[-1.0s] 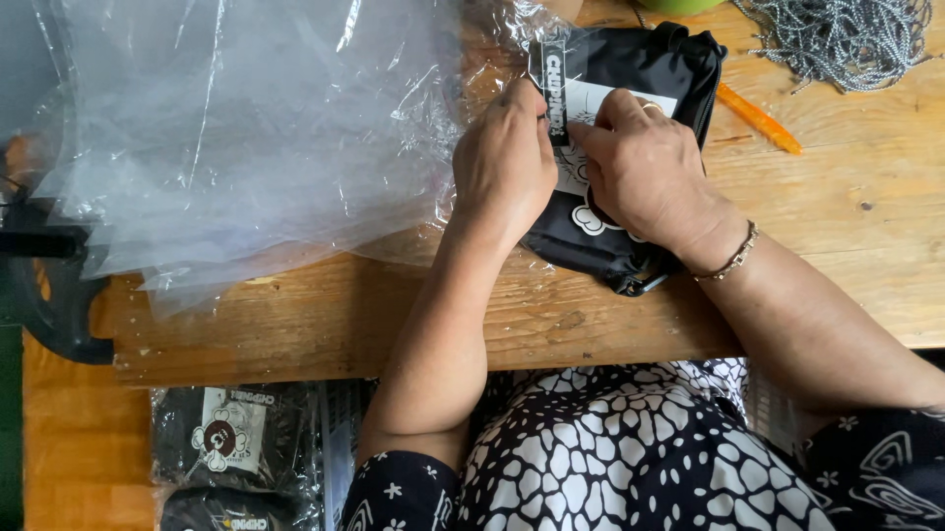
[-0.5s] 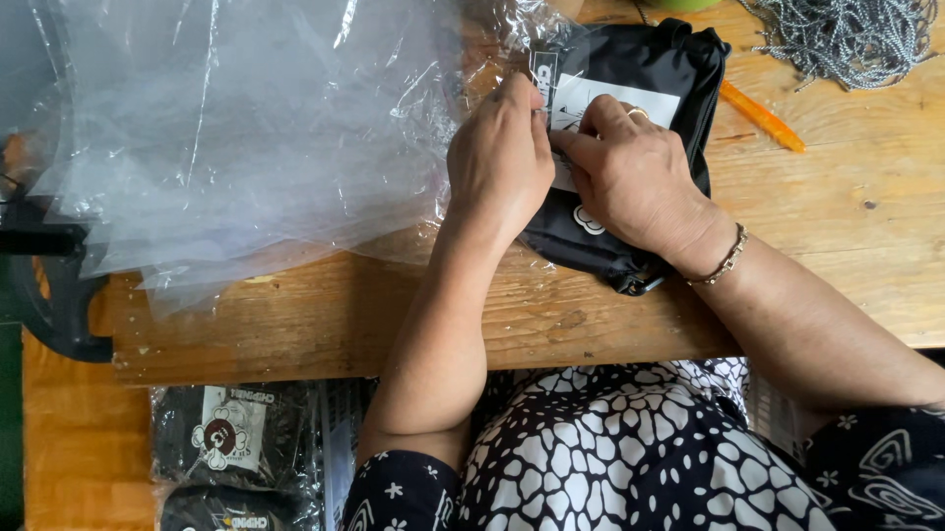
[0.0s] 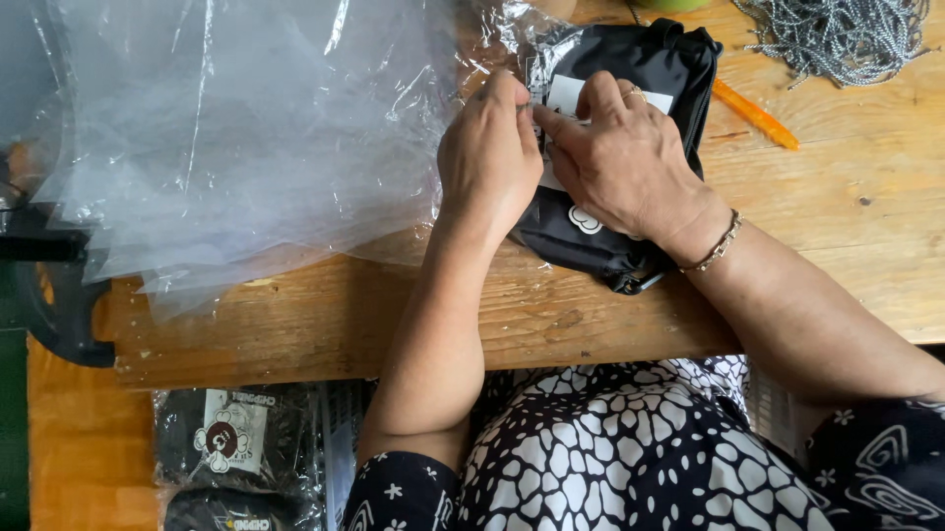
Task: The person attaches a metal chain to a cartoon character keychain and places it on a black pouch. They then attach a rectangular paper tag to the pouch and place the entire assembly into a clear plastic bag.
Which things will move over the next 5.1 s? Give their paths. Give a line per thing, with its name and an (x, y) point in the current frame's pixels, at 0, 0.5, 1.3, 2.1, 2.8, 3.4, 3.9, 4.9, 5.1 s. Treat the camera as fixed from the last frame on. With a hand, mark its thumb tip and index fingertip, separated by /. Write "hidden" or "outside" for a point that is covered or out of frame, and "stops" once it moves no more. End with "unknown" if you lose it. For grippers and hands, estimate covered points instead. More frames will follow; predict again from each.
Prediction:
black pouch with cartoon tags: (616, 155) (617, 155) (617, 156) (618, 154) (613, 154) (602, 162) (604, 164) (612, 195) (626, 204)
clear plastic bag: (475, 125) (475, 127) (476, 128) (476, 128) (454, 132) (451, 140) (456, 140) (474, 153) (482, 161)
left hand: (521, 112)/(522, 104) (523, 111)/(527, 104) (536, 118)/(538, 110) (541, 127)/(545, 123) (565, 96)/(533, 38) (598, 112)/(563, 54) (546, 138)/(566, 50) (571, 140)/(608, 66) (624, 158)/(643, 92)
right hand: (547, 145)/(538, 108) (541, 151)/(544, 108) (551, 151)/(561, 129) (665, 81)/(671, 80) (680, 97)/(703, 132) (658, 107)/(680, 90) (632, 94)/(660, 5) (606, 129)/(623, 43) (631, 139)/(611, 38)

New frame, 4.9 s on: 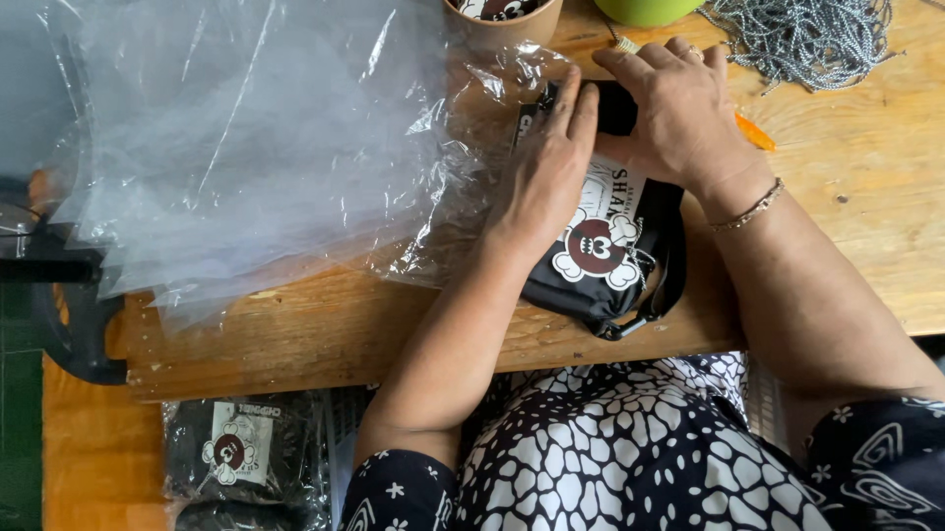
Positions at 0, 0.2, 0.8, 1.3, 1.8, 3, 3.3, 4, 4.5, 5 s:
black pouch with cartoon tags: (598, 201) (612, 209) (620, 187) (633, 184) (632, 184) (625, 174) (623, 179) (616, 190) (610, 169) (599, 189)
clear plastic bag: (465, 165) (473, 173) (495, 144) (514, 132) (511, 135) (532, 137) (545, 152) (526, 181) (518, 172) (510, 177)
left hand: (557, 150)/(587, 80) (608, 165)/(622, 103) (623, 161)/(627, 130) (600, 206)/(567, 204) (582, 222)/(542, 194) (619, 237)/(604, 244) (608, 121)/(600, 89) (630, 101)/(602, 83) (616, 49)/(613, 42) (619, 38)/(588, 45)
right hand: (589, 139)/(601, 58) (613, 147)/(589, 53) (642, 120)/(637, 58) (650, 120)/(648, 61) (649, 118)/(651, 62) (668, 95)/(660, 43) (667, 94)/(661, 54) (672, 70)/(699, 22) (663, 72)/(655, 37) (626, 98)/(629, 55)

